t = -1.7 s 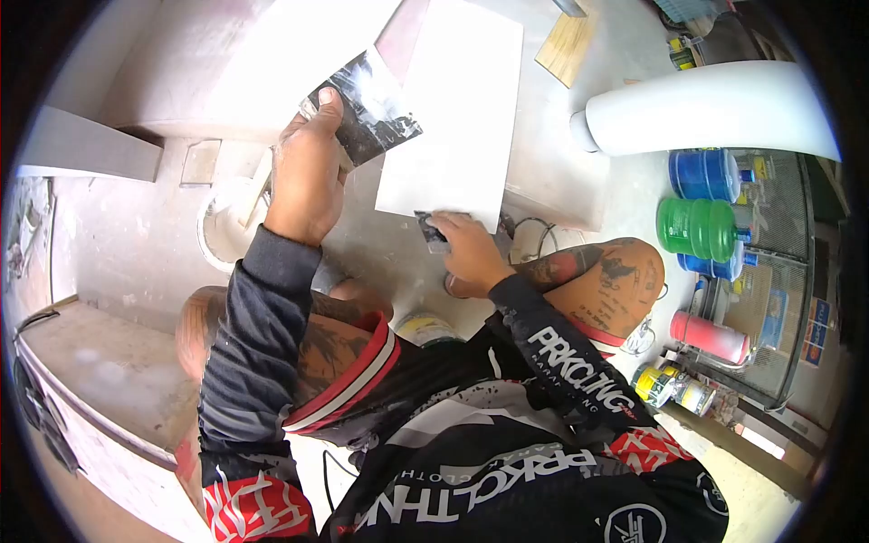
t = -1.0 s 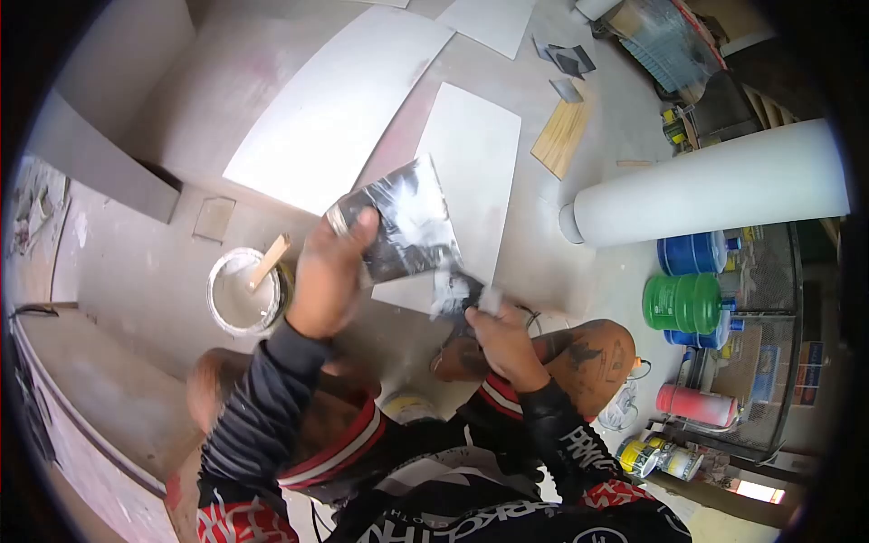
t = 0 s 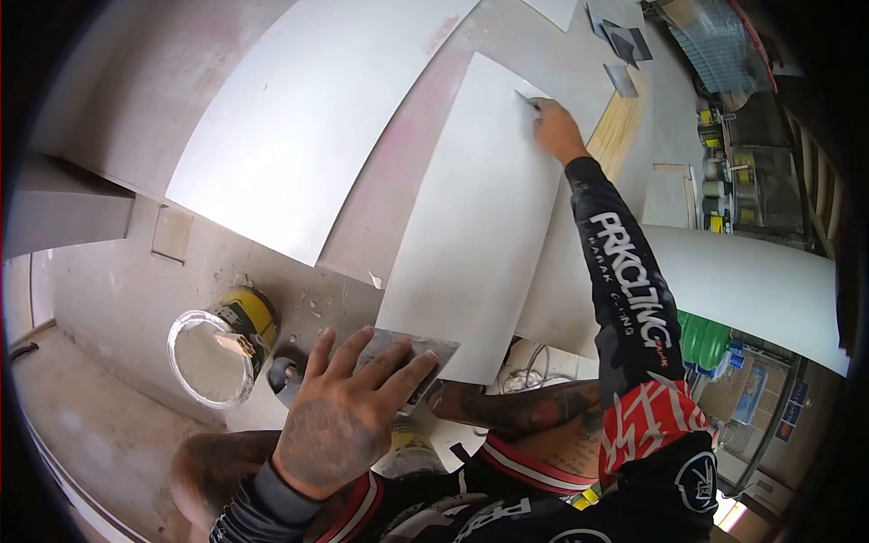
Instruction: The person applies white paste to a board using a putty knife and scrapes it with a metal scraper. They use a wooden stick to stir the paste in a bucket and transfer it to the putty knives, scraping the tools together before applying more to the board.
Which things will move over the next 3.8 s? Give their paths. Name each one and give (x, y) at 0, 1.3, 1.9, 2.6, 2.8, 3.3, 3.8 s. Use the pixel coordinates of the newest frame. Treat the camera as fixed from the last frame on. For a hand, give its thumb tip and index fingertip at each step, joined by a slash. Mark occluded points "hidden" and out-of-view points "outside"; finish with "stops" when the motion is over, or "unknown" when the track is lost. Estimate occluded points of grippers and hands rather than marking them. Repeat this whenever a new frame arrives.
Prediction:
wide metal scraper blade: (411, 358) (421, 366) (422, 402) (422, 424) (405, 413) (419, 469) (330, 384)
small metal putty scraper: (528, 102) (523, 106) (493, 217) (445, 380) (434, 413) (471, 478) (562, 117)
left hand: (393, 412)/(423, 356) (397, 418)/(431, 362) (374, 427)/(420, 388) (395, 449)/(416, 418) (388, 442)/(397, 408) (395, 459)/(426, 446) (259, 374)/(291, 339)
right hand: (541, 118)/(536, 100) (541, 122)/(524, 103) (517, 235)/(495, 206) (461, 395)/(446, 368) (452, 425)/(438, 404) (474, 490)/(465, 509) (565, 139)/(561, 117)

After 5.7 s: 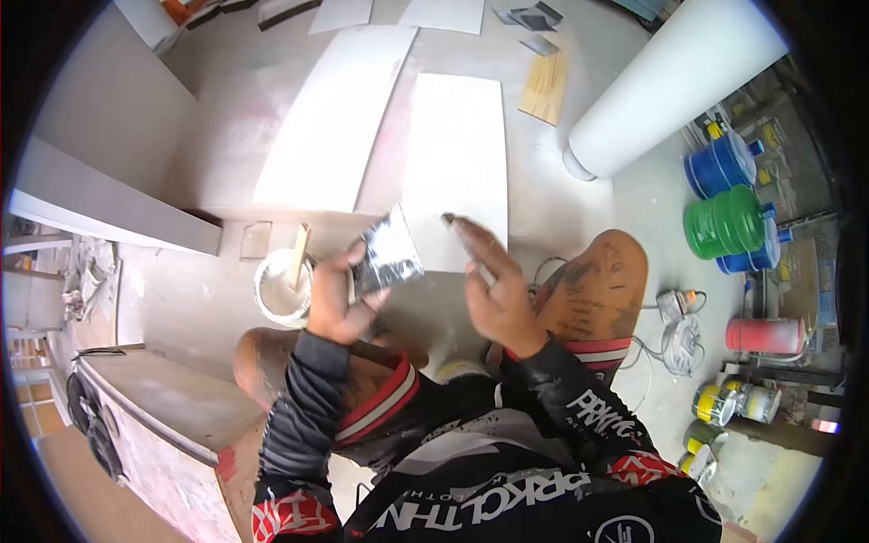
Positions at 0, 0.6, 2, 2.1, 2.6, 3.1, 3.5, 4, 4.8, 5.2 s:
wide metal scraper blade: (387, 254) (329, 294) (319, 355) (327, 358) (309, 356) (365, 318) (366, 323) (348, 319) (384, 322) (339, 323)
small metal putty scraper: (464, 238) (384, 320) (326, 338) (317, 308) (349, 291) (377, 299) (364, 283) (362, 291) (369, 281) (409, 276)
left hand: (366, 262)/(373, 246) (304, 290)/(315, 283) (306, 352)/(318, 353) (311, 357)/(324, 357) (296, 364)/(300, 357) (377, 336)/(347, 304) (373, 332)/(356, 306) (353, 336)/(332, 307) (392, 343)/(385, 316) (319, 334)/(331, 330)
right hand: (480, 273)/(455, 223) (421, 325)/(386, 311) (328, 346)/(311, 336) (323, 311)/(317, 300) (352, 284)/(351, 284) (375, 304)/(382, 304) (374, 275)/(375, 275) (367, 288)/(375, 291) (375, 305)/(377, 313) (414, 267)/(414, 263)

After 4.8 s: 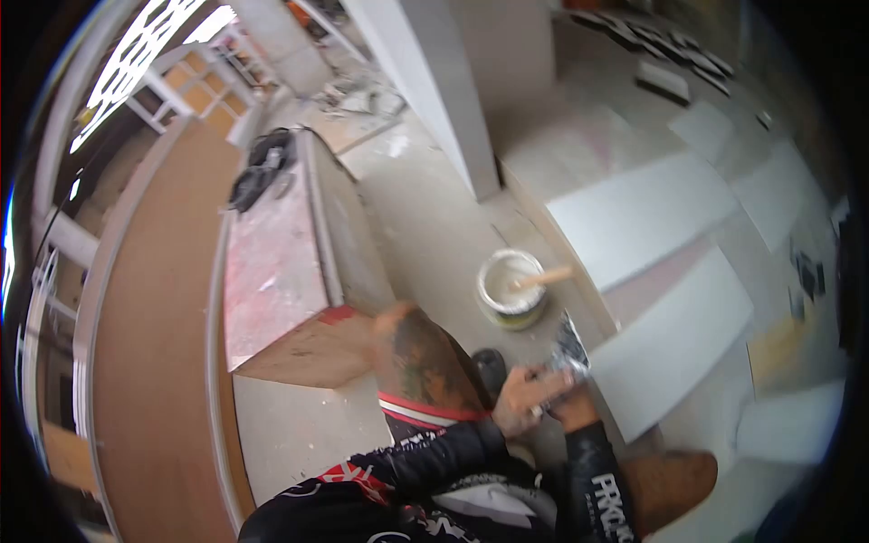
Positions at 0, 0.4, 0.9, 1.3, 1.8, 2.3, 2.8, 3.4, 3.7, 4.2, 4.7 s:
wide metal scraper blade: (559, 381) (526, 346) (513, 376) (490, 323) (511, 348) (509, 344) (494, 325) (516, 353) (519, 330) (517, 363) (562, 402)
small metal putty scraper: (572, 348) (591, 373) (537, 372) (554, 364) (553, 355) (528, 369) (555, 356) (531, 350) (532, 338) (554, 362) (564, 367)
left hand: (545, 397)/(567, 381) (508, 337)/(516, 344) (515, 384)/(515, 390) (495, 336)/(497, 342) (518, 365)/(517, 372) (517, 364)/(511, 372) (468, 322)/(477, 326) (502, 340)/(504, 349) (509, 322)/(511, 327) (512, 338)/(502, 342) (552, 408)/(578, 387)
right hand: (558, 365)/(551, 370) (600, 372)/(600, 369) (539, 380)/(543, 359) (554, 373)/(555, 351) (554, 370)/(556, 346) (531, 387)/(527, 359) (557, 376)/(560, 348) (550, 367)/(548, 344) (536, 380)/(531, 355) (556, 364)/(558, 344) (562, 375)/(553, 378)

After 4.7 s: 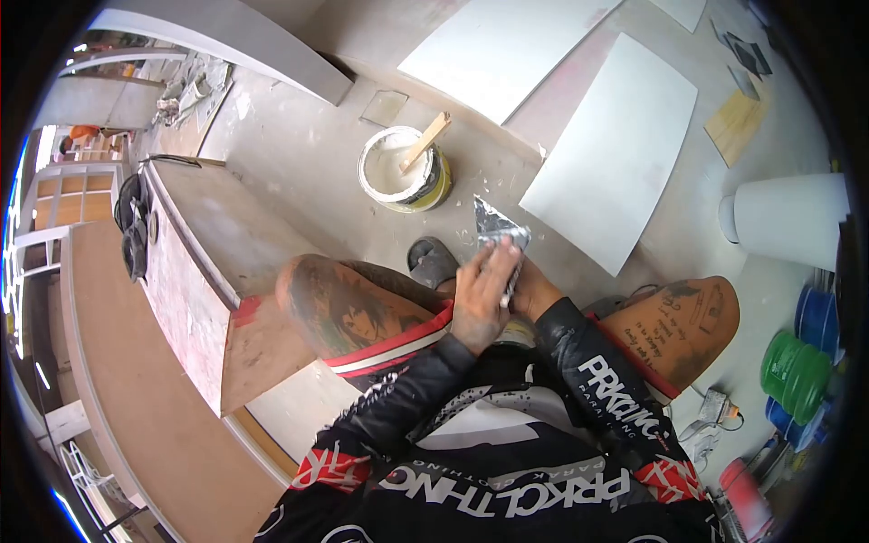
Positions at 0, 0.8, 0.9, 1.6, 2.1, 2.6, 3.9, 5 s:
wide metal scraper blade: (508, 278) (443, 267) (439, 257) (448, 220) (467, 224) (460, 220) (461, 221) (467, 229)
small metal putty scraper: (498, 228) (466, 251) (500, 234) (480, 237) (486, 230) (485, 237) (480, 227) (482, 224)
left hand: (501, 289)/(517, 253) (438, 263)/(440, 268) (420, 253)/(426, 252) (450, 234)/(453, 210) (484, 222)/(487, 232) (459, 212)/(462, 210) (468, 230)/(469, 203) (471, 244)/(474, 214)
right hand: (501, 238)/(491, 247) (485, 246)/(488, 235) (502, 228)/(506, 229) (478, 246)/(475, 237) (483, 239)/(482, 238) (481, 240)/(481, 238) (488, 248)/(470, 205) (484, 244)/(469, 200)

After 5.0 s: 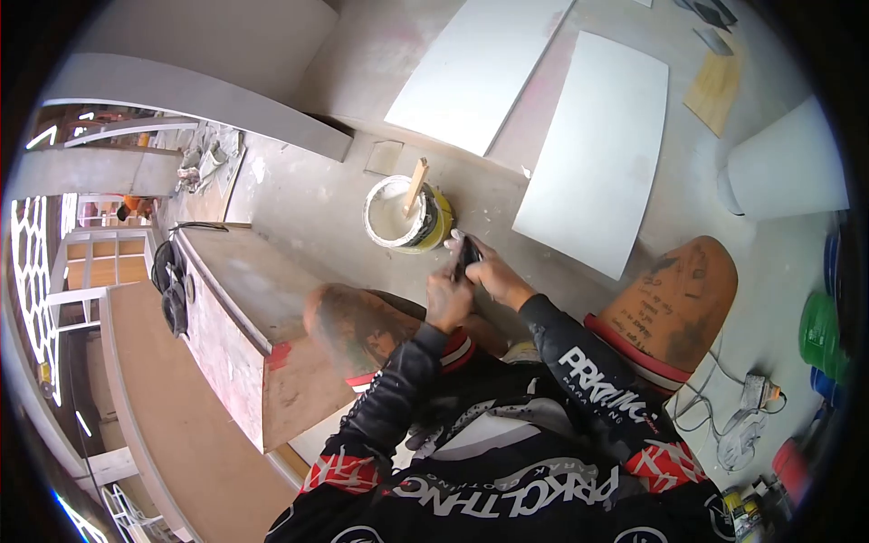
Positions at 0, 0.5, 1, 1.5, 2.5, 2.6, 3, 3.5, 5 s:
wide metal scraper blade: (458, 261) (435, 262) (457, 256) (458, 254) (453, 251) (454, 247) (457, 255) (454, 250) (466, 290)
small metal putty scraper: (470, 254) (460, 257) (480, 248) (479, 247) (476, 248) (481, 244) (486, 244) (470, 249) (483, 240)
left hand: (463, 274)/(461, 246) (435, 267)/(438, 248) (461, 264)/(453, 235) (466, 261)/(465, 234) (466, 266)/(456, 231) (460, 262)/(451, 230) (457, 260)/(451, 228) (458, 263)/(449, 234) (465, 299)/(465, 270)
right hand: (473, 272)/(457, 234) (468, 283)/(456, 242) (483, 268)/(466, 237) (483, 273)/(466, 242) (476, 272)/(459, 236) (487, 264)/(471, 233) (490, 265)/(470, 239) (474, 269)/(459, 246) (493, 258)/(489, 268)

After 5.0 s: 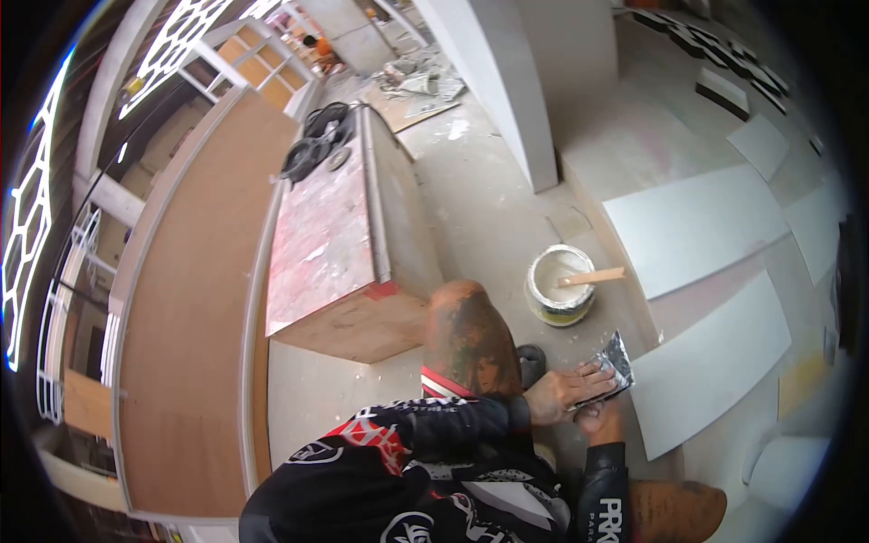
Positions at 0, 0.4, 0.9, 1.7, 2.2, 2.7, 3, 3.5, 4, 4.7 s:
wide metal scraper blade: (597, 391) (574, 346) (575, 384) (584, 376) (578, 380) (591, 374) (590, 368) (578, 347) (579, 358) (554, 324)
small metal putty scraper: (615, 362) (646, 385) (597, 371) (599, 366) (596, 369) (611, 362) (608, 362) (597, 349) (597, 367) (576, 384)
left hand: (587, 395)/(613, 379) (568, 330)/(569, 342) (574, 369)/(569, 387) (583, 371)/(585, 373) (584, 369)/(598, 354) (590, 375)/(604, 349) (578, 385)/(587, 377) (574, 362)/(600, 346) (565, 373)/(573, 374) (555, 323)/(555, 317)
right hand: (608, 379)/(602, 384) (648, 387)/(653, 384) (590, 383)/(596, 370) (591, 382)/(598, 371) (586, 384)/(592, 369) (601, 374)/(604, 360) (597, 373)/(601, 357) (588, 374)/(594, 354) (599, 374)/(602, 360) (598, 384)/(586, 392)

